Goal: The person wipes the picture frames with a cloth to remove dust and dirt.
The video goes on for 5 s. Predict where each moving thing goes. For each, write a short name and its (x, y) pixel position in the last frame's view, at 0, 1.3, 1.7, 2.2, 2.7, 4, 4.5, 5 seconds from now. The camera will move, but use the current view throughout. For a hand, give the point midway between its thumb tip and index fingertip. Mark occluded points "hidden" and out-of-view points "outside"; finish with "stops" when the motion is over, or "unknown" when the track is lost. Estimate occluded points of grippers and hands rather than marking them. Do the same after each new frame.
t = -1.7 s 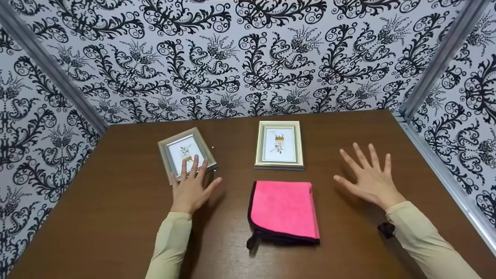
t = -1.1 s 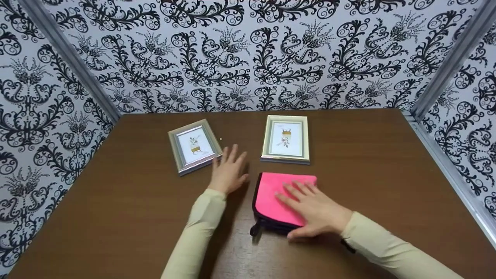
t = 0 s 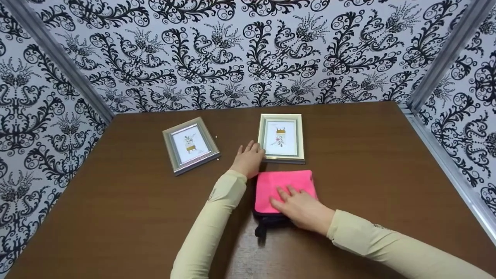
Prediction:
pink cloth with black trim: (285, 196) (332, 135) (330, 137) (324, 140) (295, 130) (261, 145) (263, 143) (291, 140)
cream-gold picture frame: (281, 138) (277, 149) (276, 161) (276, 172) (276, 173) (284, 182) stops
left hand: (261, 162) (262, 173) (262, 186) (264, 200) (263, 196) (265, 211) stops
right hand: (283, 209) (338, 135) (340, 138) (333, 140) (304, 133) (260, 156) (267, 155) (292, 153)

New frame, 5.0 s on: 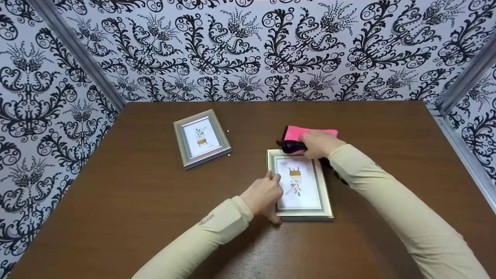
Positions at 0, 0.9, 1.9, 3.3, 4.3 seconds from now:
pink cloth with black trim: (307, 139) (285, 142) (272, 151) (277, 152) (295, 150)
right hand: (308, 154) (285, 152) (272, 165) (278, 167) (291, 167)

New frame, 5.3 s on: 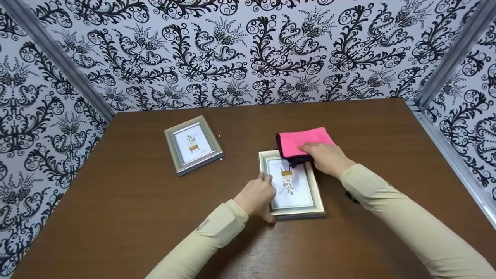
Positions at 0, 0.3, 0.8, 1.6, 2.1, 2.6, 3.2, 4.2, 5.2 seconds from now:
pink cloth with black trim: (305, 145) (306, 151) (314, 183) (308, 155) (309, 164) (317, 189) (320, 188) (306, 142) (317, 181)
right hand: (308, 153) (312, 161) (320, 196) (307, 164) (309, 176) (317, 203) (321, 209) (308, 155) (319, 197)

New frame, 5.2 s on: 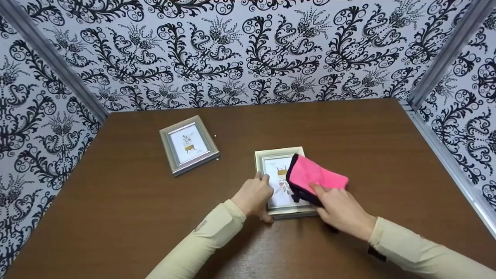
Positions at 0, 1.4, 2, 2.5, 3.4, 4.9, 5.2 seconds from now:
pink cloth with black trim: (314, 180) (298, 150) (276, 153) (258, 166) (296, 161) (300, 169) (287, 166)
right hand: (315, 195) (296, 165) (271, 171) (262, 181) (292, 181) (298, 186) (284, 187)

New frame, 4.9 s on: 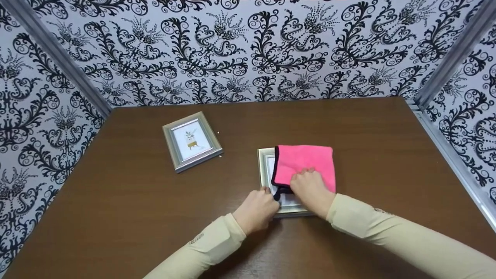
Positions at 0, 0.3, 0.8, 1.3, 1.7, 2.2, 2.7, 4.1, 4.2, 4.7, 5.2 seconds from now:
pink cloth with black trim: (304, 168) (291, 165) (269, 170) (305, 171) (307, 178) (306, 178) (302, 176) (310, 185) (305, 185) (279, 192) (297, 193)
left hand: (270, 214) (270, 214) (271, 214) (271, 215) (272, 205) (263, 156) (264, 153) stops
right hand: (301, 185) (287, 186) (278, 188) (308, 192) (306, 197) (305, 198) (300, 195) (304, 199) (301, 202) (284, 208) (305, 207)

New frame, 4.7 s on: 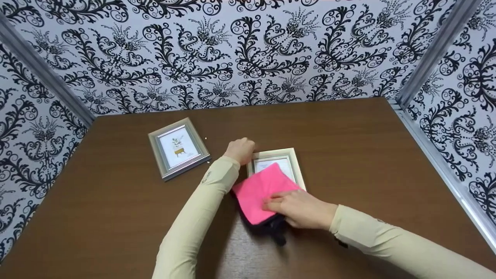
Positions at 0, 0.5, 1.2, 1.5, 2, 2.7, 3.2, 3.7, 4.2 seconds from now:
pink cloth with black trim: (268, 196) (285, 197) (273, 200) (262, 208) (291, 203) (278, 229) (256, 232) (289, 229) (316, 222)
right hand: (274, 213) (294, 210) (277, 217) (275, 224) (301, 218) (281, 243) (267, 242) (303, 238) (333, 230)

